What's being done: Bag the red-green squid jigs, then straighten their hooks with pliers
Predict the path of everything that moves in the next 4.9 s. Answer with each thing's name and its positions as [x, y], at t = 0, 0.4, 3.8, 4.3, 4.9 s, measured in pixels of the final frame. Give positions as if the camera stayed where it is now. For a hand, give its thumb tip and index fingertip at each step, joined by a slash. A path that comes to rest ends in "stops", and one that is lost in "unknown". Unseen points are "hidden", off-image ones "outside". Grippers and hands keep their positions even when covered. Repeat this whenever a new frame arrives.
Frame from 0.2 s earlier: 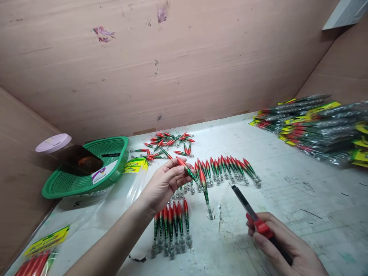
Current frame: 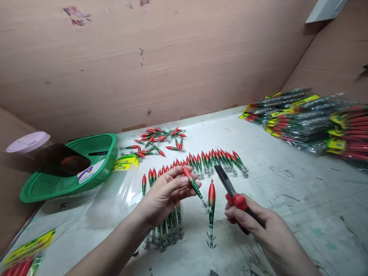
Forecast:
red-handled pliers: [237, 201] [228, 200] hidden [267, 167] [267, 167]
red-green squid jig: [193, 183] [204, 206] [182, 204] stops
red-green squid jig: [212, 205] [223, 223] [195, 204] stops
red-green squid jig: hidden hidden [167, 147] [160, 152] [163, 149]
left hand: [191, 177]/[191, 171] [205, 196]/[207, 187] [167, 148]/[169, 146] [163, 146]/[157, 144] [162, 141]/[161, 137]
right hand: [229, 212]/[227, 216] [223, 211]/[215, 211] unknown

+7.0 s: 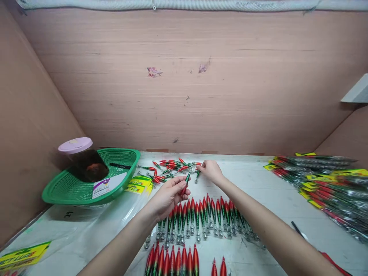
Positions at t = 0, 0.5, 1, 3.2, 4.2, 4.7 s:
red-green squid jig: [186, 183] [181, 200] [181, 212] [218, 263] stops
red-green squid jig: [198, 172] [198, 170] [211, 174] [224, 256] stops
left hand: [186, 182]/[188, 180] [185, 199]/[185, 194] [182, 217]/[184, 207] unknown
right hand: [197, 167]/[199, 165] [194, 168]/[197, 167] [207, 172]/[207, 178] unknown

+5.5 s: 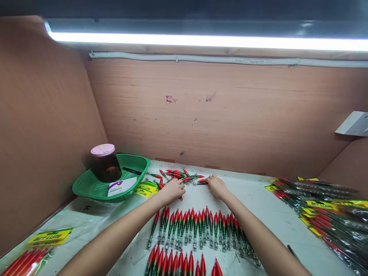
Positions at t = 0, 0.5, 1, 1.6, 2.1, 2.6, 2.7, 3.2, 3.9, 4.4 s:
red-green squid jig: hidden hidden [166, 168] [164, 166] [198, 240] [214, 270] outside outside outside outside
red-green squid jig: [202, 182] [207, 188] [210, 178] [214, 175] [222, 251] outside outside outside outside outside
red-green squid jig: hidden hidden [174, 189] [182, 204] [182, 204] [182, 204] [182, 204] [182, 204] [182, 204] hidden
red-green squid jig: hidden hidden hidden [181, 189] [181, 189] [181, 189] [181, 189] [181, 189] [182, 192] [191, 202]
red-green squid jig: hidden hidden hidden hidden hidden hidden hidden [200, 185] [196, 184] [228, 203]
left hand: [183, 196]/[182, 193] [184, 196]/[181, 195] [168, 166]/[168, 164] [171, 163]/[171, 163] [200, 231]/[203, 216] [221, 258]/[219, 248] [230, 263]/[227, 251] [221, 256]/[222, 238] [185, 190]/[182, 188] [193, 204]/[191, 197]
right hand: [203, 186]/[204, 181] [205, 188]/[205, 184] [209, 175]/[208, 174] [211, 166]/[210, 164] [226, 241]/[222, 233] [235, 261]/[230, 252] [235, 263]/[238, 259] [230, 257]/[235, 263] [192, 181]/[193, 178] [223, 201]/[225, 201]

